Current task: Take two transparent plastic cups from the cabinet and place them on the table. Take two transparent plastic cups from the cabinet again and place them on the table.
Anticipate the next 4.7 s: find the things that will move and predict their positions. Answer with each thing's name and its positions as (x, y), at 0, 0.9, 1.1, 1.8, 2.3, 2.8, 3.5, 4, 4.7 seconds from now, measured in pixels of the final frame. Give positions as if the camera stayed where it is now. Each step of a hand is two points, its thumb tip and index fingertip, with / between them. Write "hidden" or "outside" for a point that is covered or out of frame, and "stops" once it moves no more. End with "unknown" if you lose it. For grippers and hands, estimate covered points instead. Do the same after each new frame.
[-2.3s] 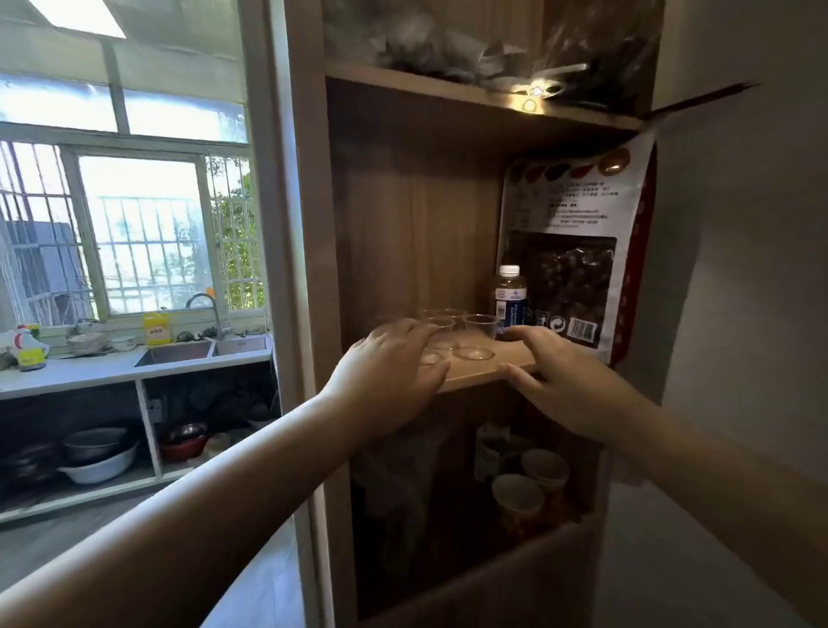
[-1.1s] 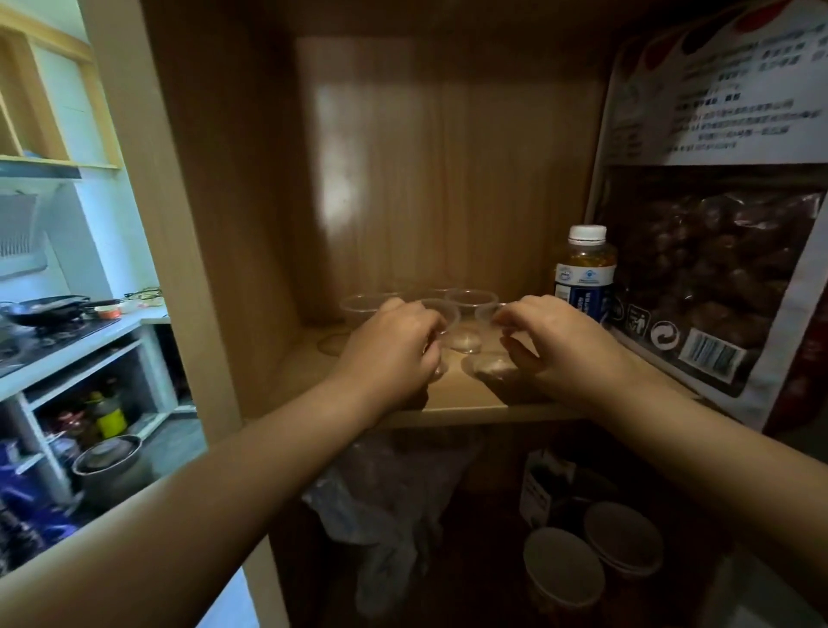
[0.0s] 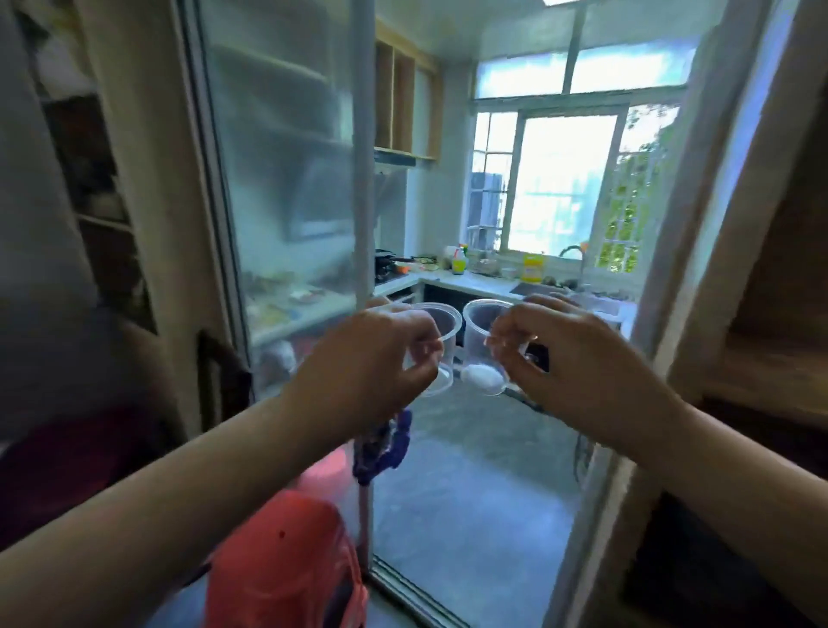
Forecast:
transparent plastic cup: (433, 347) outside outside outside outside outside outside outside hidden
transparent plastic cup: (486, 346) outside outside outside outside outside outside outside hidden
left hand: (436, 355)/(437, 356) outside outside outside outside outside outside outside outside
right hand: (498, 344)/(493, 344) outside outside outside outside outside outside outside outside

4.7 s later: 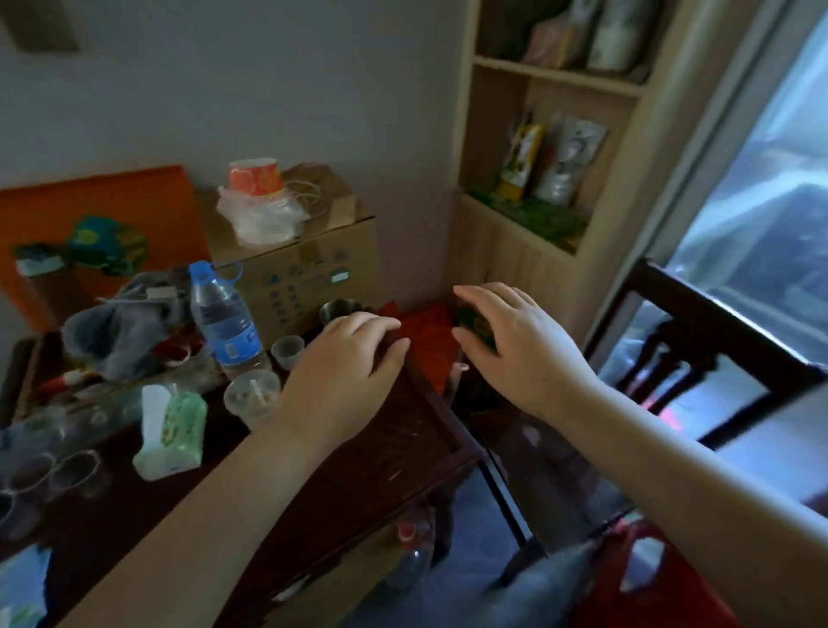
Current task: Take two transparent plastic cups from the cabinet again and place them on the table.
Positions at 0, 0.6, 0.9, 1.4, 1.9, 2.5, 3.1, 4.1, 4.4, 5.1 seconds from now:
left hand: (407, 337)/(404, 317) outside unknown

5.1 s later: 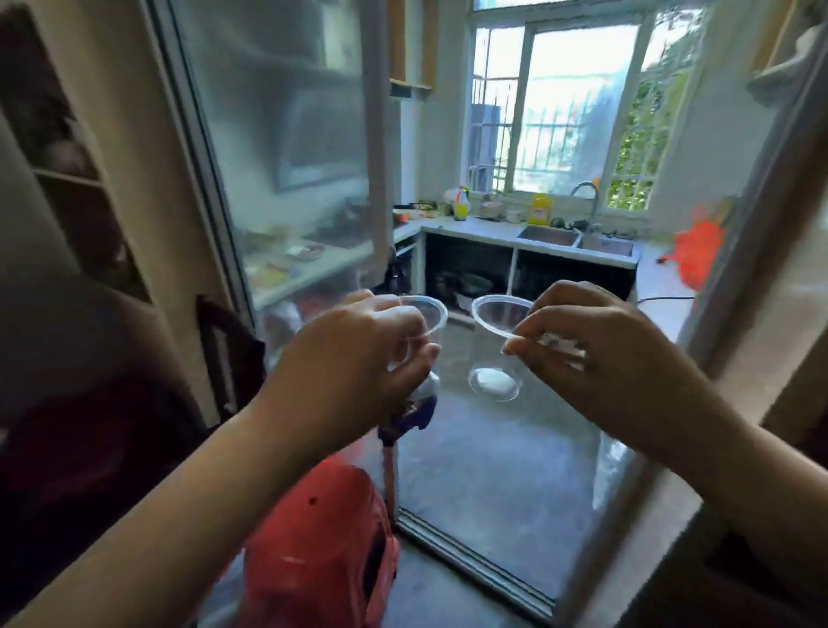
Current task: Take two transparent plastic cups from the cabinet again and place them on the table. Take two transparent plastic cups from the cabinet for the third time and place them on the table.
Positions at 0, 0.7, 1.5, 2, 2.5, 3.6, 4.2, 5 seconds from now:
transparent plastic cup: (418, 343) outside outside outside outside outside outside hidden
transparent plastic cup: (499, 346) outside outside outside outside outside outside outside
left hand: (439, 345)/(416, 357) outside outside outside outside outside outside outside
right hand: (506, 344)/(511, 353) outside outside outside outside outside outside outside

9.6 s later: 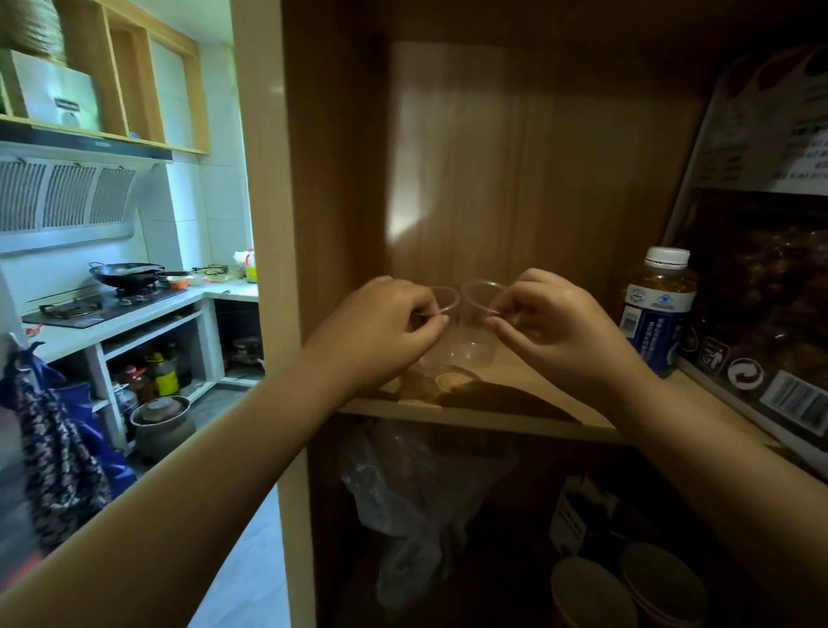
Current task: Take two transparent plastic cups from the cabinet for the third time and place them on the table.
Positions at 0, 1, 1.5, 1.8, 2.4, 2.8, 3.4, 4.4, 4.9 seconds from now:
transparent plastic cup: (435, 326) outside hidden hidden hidden hidden hidden hidden hidden
transparent plastic cup: (481, 322) outside hidden hidden hidden hidden hidden hidden hidden
left hand: (451, 316)/(443, 331) outside unknown
right hand: (488, 322)/(485, 317) outside unknown

